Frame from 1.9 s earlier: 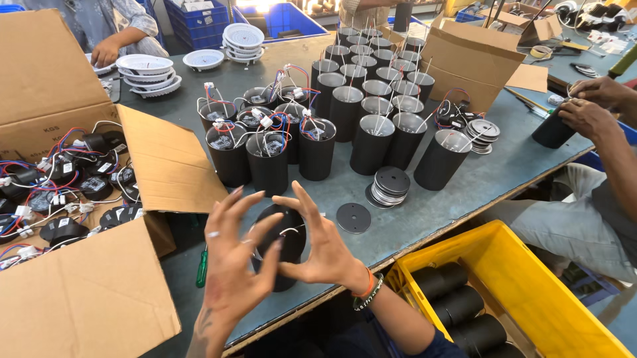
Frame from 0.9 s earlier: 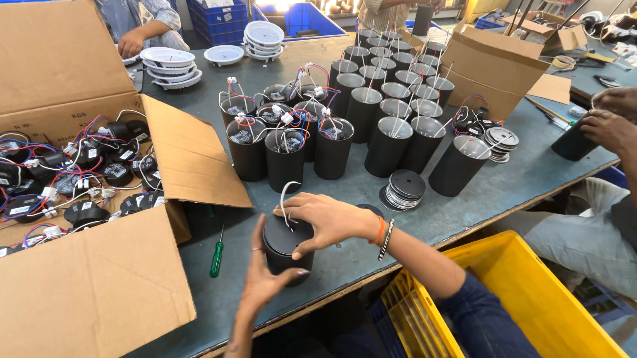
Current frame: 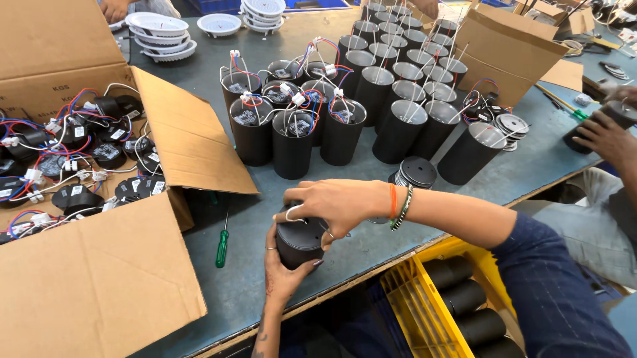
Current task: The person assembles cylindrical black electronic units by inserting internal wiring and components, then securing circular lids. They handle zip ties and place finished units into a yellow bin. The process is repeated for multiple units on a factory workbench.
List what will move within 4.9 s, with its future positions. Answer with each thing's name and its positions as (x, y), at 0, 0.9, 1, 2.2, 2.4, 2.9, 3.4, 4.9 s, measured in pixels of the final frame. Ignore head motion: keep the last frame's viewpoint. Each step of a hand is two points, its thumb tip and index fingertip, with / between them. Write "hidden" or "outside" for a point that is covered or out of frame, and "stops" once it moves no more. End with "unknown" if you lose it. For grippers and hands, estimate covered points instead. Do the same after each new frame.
right hand: (333, 248)/(277, 219) (307, 244)/(279, 218) (308, 243)/(280, 218) (326, 249)/(276, 221) (327, 247)/(276, 222) (324, 251)/(278, 219) (304, 253)/(294, 200) (305, 246)/(318, 203)

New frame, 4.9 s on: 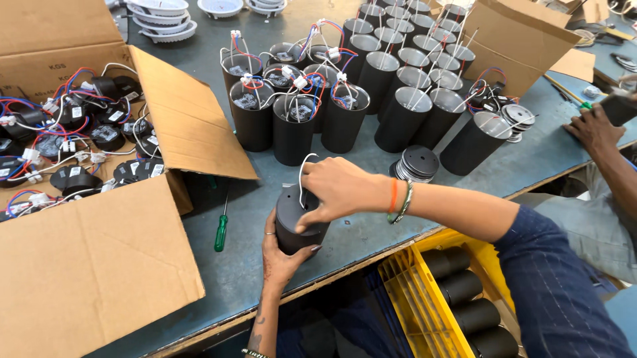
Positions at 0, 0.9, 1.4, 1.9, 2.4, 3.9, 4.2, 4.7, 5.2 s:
flat silver metal strip: (290, 186) (357, 139) (301, 199) (301, 205) (317, 201) (315, 211) (312, 201) (309, 215) (315, 210)
right hand: (304, 232)/(318, 189) (370, 148)/(357, 143) (320, 217)/(312, 197) (315, 225)/(302, 195) (309, 212)/(303, 175) (295, 209)/(295, 185) (333, 205)/(288, 200) (321, 217)/(295, 209) (345, 210)/(300, 213)

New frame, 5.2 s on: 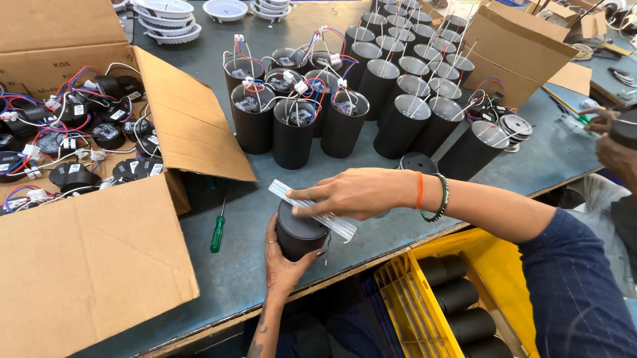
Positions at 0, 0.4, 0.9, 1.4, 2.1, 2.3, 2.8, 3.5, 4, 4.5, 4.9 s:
black cylindrical housing: (301, 232) (299, 230) (296, 230) (297, 231) (302, 231) (303, 232) (304, 229) (294, 229) (441, 266) (472, 299) (464, 295)
round black lid: (304, 216) (301, 214) (299, 214) (300, 215) (305, 212) (305, 217) (307, 214) (296, 219) (464, 251) (484, 294) (482, 290)
flat silver metal strip: (313, 210) (312, 210) (310, 211) (311, 212) (285, 222) (283, 208) (284, 171) (297, 172) stops
left hand: (320, 250)/(279, 213) (321, 250)/(278, 212) (320, 249)/(277, 212) (323, 251)/(279, 212) (324, 249)/(293, 218) (324, 249)/(281, 215) (322, 251)/(277, 214) (295, 264)/(265, 226) unknown
right hand: (342, 211)/(298, 213) (330, 220)/(298, 223) (335, 226)/(297, 221) (334, 229)/(298, 223) (299, 236)/(304, 205) (285, 221)/(301, 201) (296, 187)/(298, 170) (306, 261)/(325, 198) (439, 277)/(480, 253) (474, 270)/(496, 298) (455, 289)/(473, 301)

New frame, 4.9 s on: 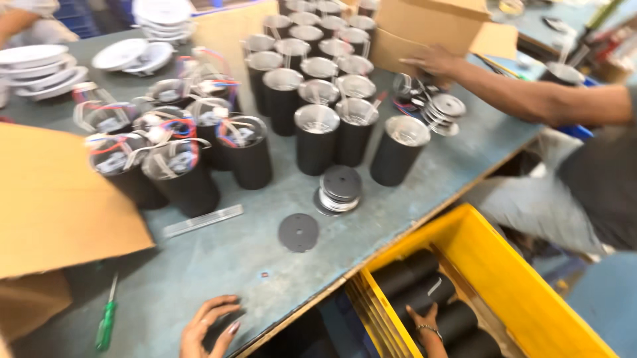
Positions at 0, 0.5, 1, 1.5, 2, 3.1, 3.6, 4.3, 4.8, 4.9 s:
black cylindrical housing with wiring: (183, 179) (183, 179) (192, 183) (180, 270) (206, 296) (209, 319) (210, 326) (207, 320) (203, 327) (205, 327)
left hand: (233, 325)/(235, 310) (233, 321)/(229, 313) (216, 325)/(218, 318) (198, 333)/(120, 325) (216, 335)/(140, 312) outside/(137, 347) (184, 302)/(183, 266) (173, 317)/(179, 287) (176, 336)/(177, 301) (173, 334)/(179, 307)
right hand: (412, 294)/(434, 302) (306, 185)/(306, 179) (174, 200)/(171, 186) (189, 293)/(173, 279) (191, 333)/(170, 294) (208, 293)/(169, 309) (225, 291)/(178, 298) outside/(195, 310) outside/(194, 307) outside/(189, 310)

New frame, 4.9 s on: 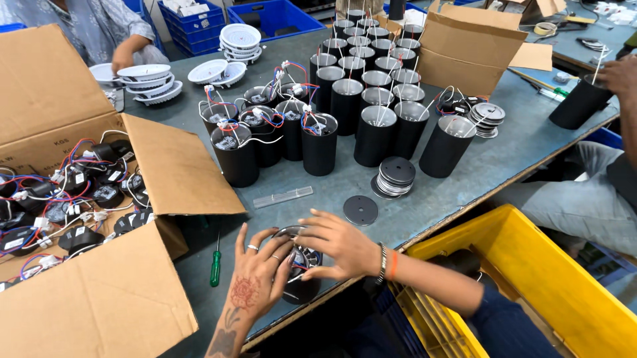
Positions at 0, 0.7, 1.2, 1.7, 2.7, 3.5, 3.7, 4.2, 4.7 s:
round black lid: (360, 210) (360, 210) (360, 210) (360, 210) (360, 210) (360, 210) (357, 212) (344, 217) (331, 226)
left hand: (288, 258)/(291, 240) (278, 257)/(282, 239) (286, 273)/(283, 253) (276, 273)/(269, 247) (276, 312)/(269, 288) (291, 269)/(295, 254) (293, 249)/(298, 231) (309, 239)/(309, 222) (316, 247)/(320, 237)
right hand: (304, 280)/(299, 242) (311, 289)/(306, 249) (311, 295)/(301, 253) (297, 299)/(284, 261) (277, 295)/(273, 285) (300, 268)/(295, 261) (339, 216)/(338, 204) (351, 229)/(335, 196) (358, 235)/(319, 209)

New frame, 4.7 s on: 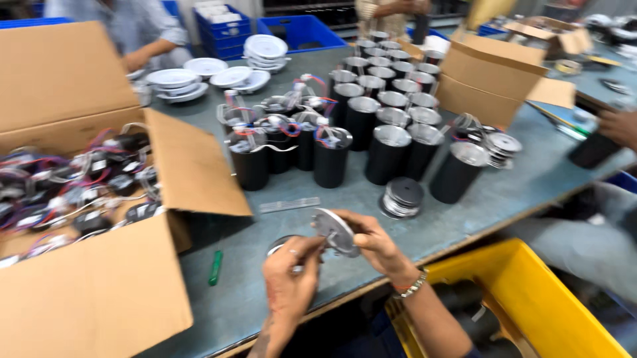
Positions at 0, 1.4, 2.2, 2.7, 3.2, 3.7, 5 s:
black cylindrical housing with wiring: (292, 268) (292, 268) (308, 273) (311, 273) (298, 289) (306, 276) (303, 275)
round black lid: (335, 232) (311, 248) (312, 257) (314, 258) (300, 269) (298, 266) (297, 261)
left hand: (319, 249)/(324, 240) (308, 257)/(311, 255) (314, 291)/(308, 272) (307, 284)/(309, 275) (298, 300)/(288, 275) (325, 302)/(273, 260) (325, 298)/(277, 256)
right hand: (359, 241)/(326, 215) (325, 269)/(304, 236) (326, 265)/(324, 205) (335, 269)/(323, 215) (314, 298)/(286, 253) (315, 288)/(265, 262) (314, 279)/(269, 254)

